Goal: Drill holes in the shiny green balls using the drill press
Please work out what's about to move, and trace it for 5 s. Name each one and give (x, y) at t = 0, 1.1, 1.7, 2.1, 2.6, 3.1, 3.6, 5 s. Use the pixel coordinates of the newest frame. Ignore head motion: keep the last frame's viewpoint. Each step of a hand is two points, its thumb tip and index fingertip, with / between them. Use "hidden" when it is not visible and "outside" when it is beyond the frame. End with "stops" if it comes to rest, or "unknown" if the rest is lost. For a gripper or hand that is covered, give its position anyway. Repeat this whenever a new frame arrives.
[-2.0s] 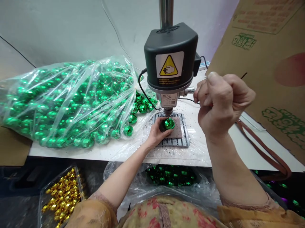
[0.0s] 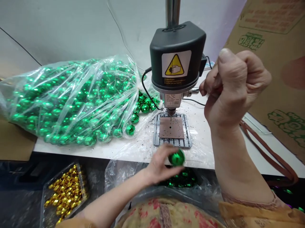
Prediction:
shiny green ball: hidden (159, 122) (167, 123) (171, 124) (171, 125) (170, 125) (170, 125) hidden
left hand: (181, 165)/(179, 149) (156, 118)/(157, 113) (171, 127)/(167, 117) (173, 129)/(170, 118) (173, 130)/(170, 118) (173, 130)/(170, 118) (173, 130)/(169, 118) (151, 112)/(153, 106)
right hand: (222, 52)/(223, 86) (224, 53)/(224, 86) (227, 51)/(223, 88) (223, 48)/(225, 87) (217, 85)/(218, 113) (207, 100)/(214, 121) (202, 109)/(212, 126) (222, 68)/(220, 100)

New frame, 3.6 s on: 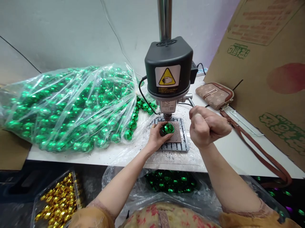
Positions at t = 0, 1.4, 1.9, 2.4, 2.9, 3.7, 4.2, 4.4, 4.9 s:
shiny green ball: hidden (148, 110) (163, 127) (164, 127) (168, 129) stops
left hand: (171, 134)/(167, 123) (149, 117)/(151, 111) (163, 128)/(159, 122) (166, 129)/(163, 121) (172, 133)/(167, 123) (172, 133)/(167, 124) (172, 133)/(167, 124) (172, 133)/(167, 124) (170, 133)/(165, 125)
right hand: (195, 115)/(206, 130) (208, 80)/(209, 107) (209, 81)/(208, 108) (208, 66)/(210, 99) (205, 66)/(211, 98) (200, 105)/(207, 124) (196, 112)/(208, 129) (197, 115)/(207, 129) (205, 75)/(208, 105)

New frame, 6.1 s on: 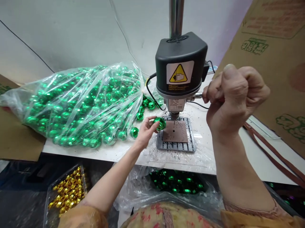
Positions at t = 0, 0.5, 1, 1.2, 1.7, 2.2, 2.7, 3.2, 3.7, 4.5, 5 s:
shiny green ball: (160, 124) (170, 126) (173, 128) (174, 128) (174, 128) (174, 128) (174, 128) hidden hidden hidden hidden
shiny green ball: hidden hidden hidden hidden hidden hidden hidden hidden (139, 112) (168, 127) (173, 128)
left hand: (158, 120)/(155, 117) (172, 127)/(168, 121) (177, 130)/(174, 122) (178, 131)/(174, 122) (178, 131)/(173, 123) (177, 130)/(173, 123) (178, 130)/(172, 123) (189, 200)/(187, 183) (142, 118)/(145, 114) (170, 129)/(168, 121) (176, 131)/(172, 122)
right hand: (226, 68)/(224, 99) (225, 71)/(222, 100) (224, 66)/(223, 99) (221, 75)/(223, 105) (216, 98)/(221, 121) (206, 109)/(219, 127) (213, 95)/(217, 120) (219, 68)/(224, 97) (224, 68)/(223, 98) (225, 70)/(222, 101) (225, 66)/(222, 99)

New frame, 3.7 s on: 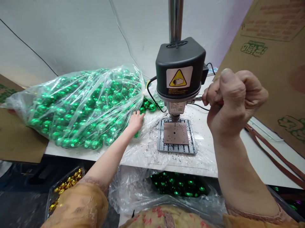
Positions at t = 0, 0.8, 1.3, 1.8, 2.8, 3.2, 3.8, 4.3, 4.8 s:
shiny green ball: (140, 114) (168, 129) (174, 130) (176, 130) (175, 129) (175, 129) hidden hidden hidden
shiny green ball: (136, 134) (136, 134) (136, 134) (136, 134) (136, 134) (136, 134) (136, 134) (136, 134) (142, 121)
left hand: (143, 119)/(146, 116) (171, 131)/(169, 123) (177, 133)/(173, 124) (179, 134)/(175, 124) (180, 133)/(175, 124) (180, 132)/(174, 124) (166, 161)/(170, 152) (135, 137)/(140, 134) (147, 124)/(148, 118)
right hand: (222, 72)/(223, 101) (224, 74)/(222, 104) (223, 71)/(222, 102) (220, 90)/(221, 117) (207, 114)/(219, 131) (216, 92)/(218, 118) (222, 72)/(224, 99) (223, 76)/(221, 103) (221, 79)/(222, 108)

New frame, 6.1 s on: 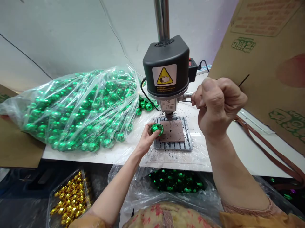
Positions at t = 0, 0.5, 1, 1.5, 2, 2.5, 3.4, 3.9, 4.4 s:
shiny green ball: (157, 130) (164, 126) (169, 127) (171, 127) (171, 127) (170, 127) (168, 141) hidden hidden
left hand: (160, 129)/(156, 124) (167, 129)/(163, 120) (173, 131)/(167, 121) (175, 132)/(170, 122) (176, 132)/(170, 122) (176, 132)/(171, 122) (176, 147)/(169, 137) (154, 133)/(156, 129) unknown
right hand: (204, 81)/(208, 107) (204, 81)/(211, 106) (203, 81)/(210, 107) (201, 78)/(208, 105) (200, 97)/(209, 119) (196, 107)/(209, 126) (201, 67)/(210, 96) (204, 71)/(205, 98) (201, 75)/(206, 101)

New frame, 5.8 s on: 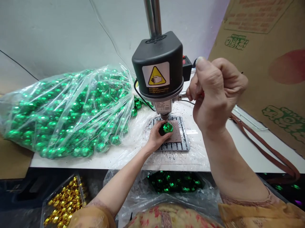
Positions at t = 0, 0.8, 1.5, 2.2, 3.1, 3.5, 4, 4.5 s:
shiny green ball: (167, 128) (168, 128) (168, 129) (177, 172) hidden hidden hidden hidden
shiny green ball: hidden hidden hidden hidden (138, 110) (158, 121) (162, 123) (165, 124)
left hand: (172, 132)/(167, 122) (173, 133)/(166, 123) (172, 133)/(166, 123) (179, 181)/(184, 173) (142, 114)/(141, 107) (157, 121)/(155, 117) (163, 126)/(159, 118) (166, 130)/(162, 119)
right hand: (195, 58)/(207, 94) (198, 95)/(207, 120) (190, 113)/(205, 130) (198, 63)/(206, 93) (201, 68)/(202, 97) (199, 70)/(205, 101) (199, 73)/(207, 102) (204, 73)/(208, 102)

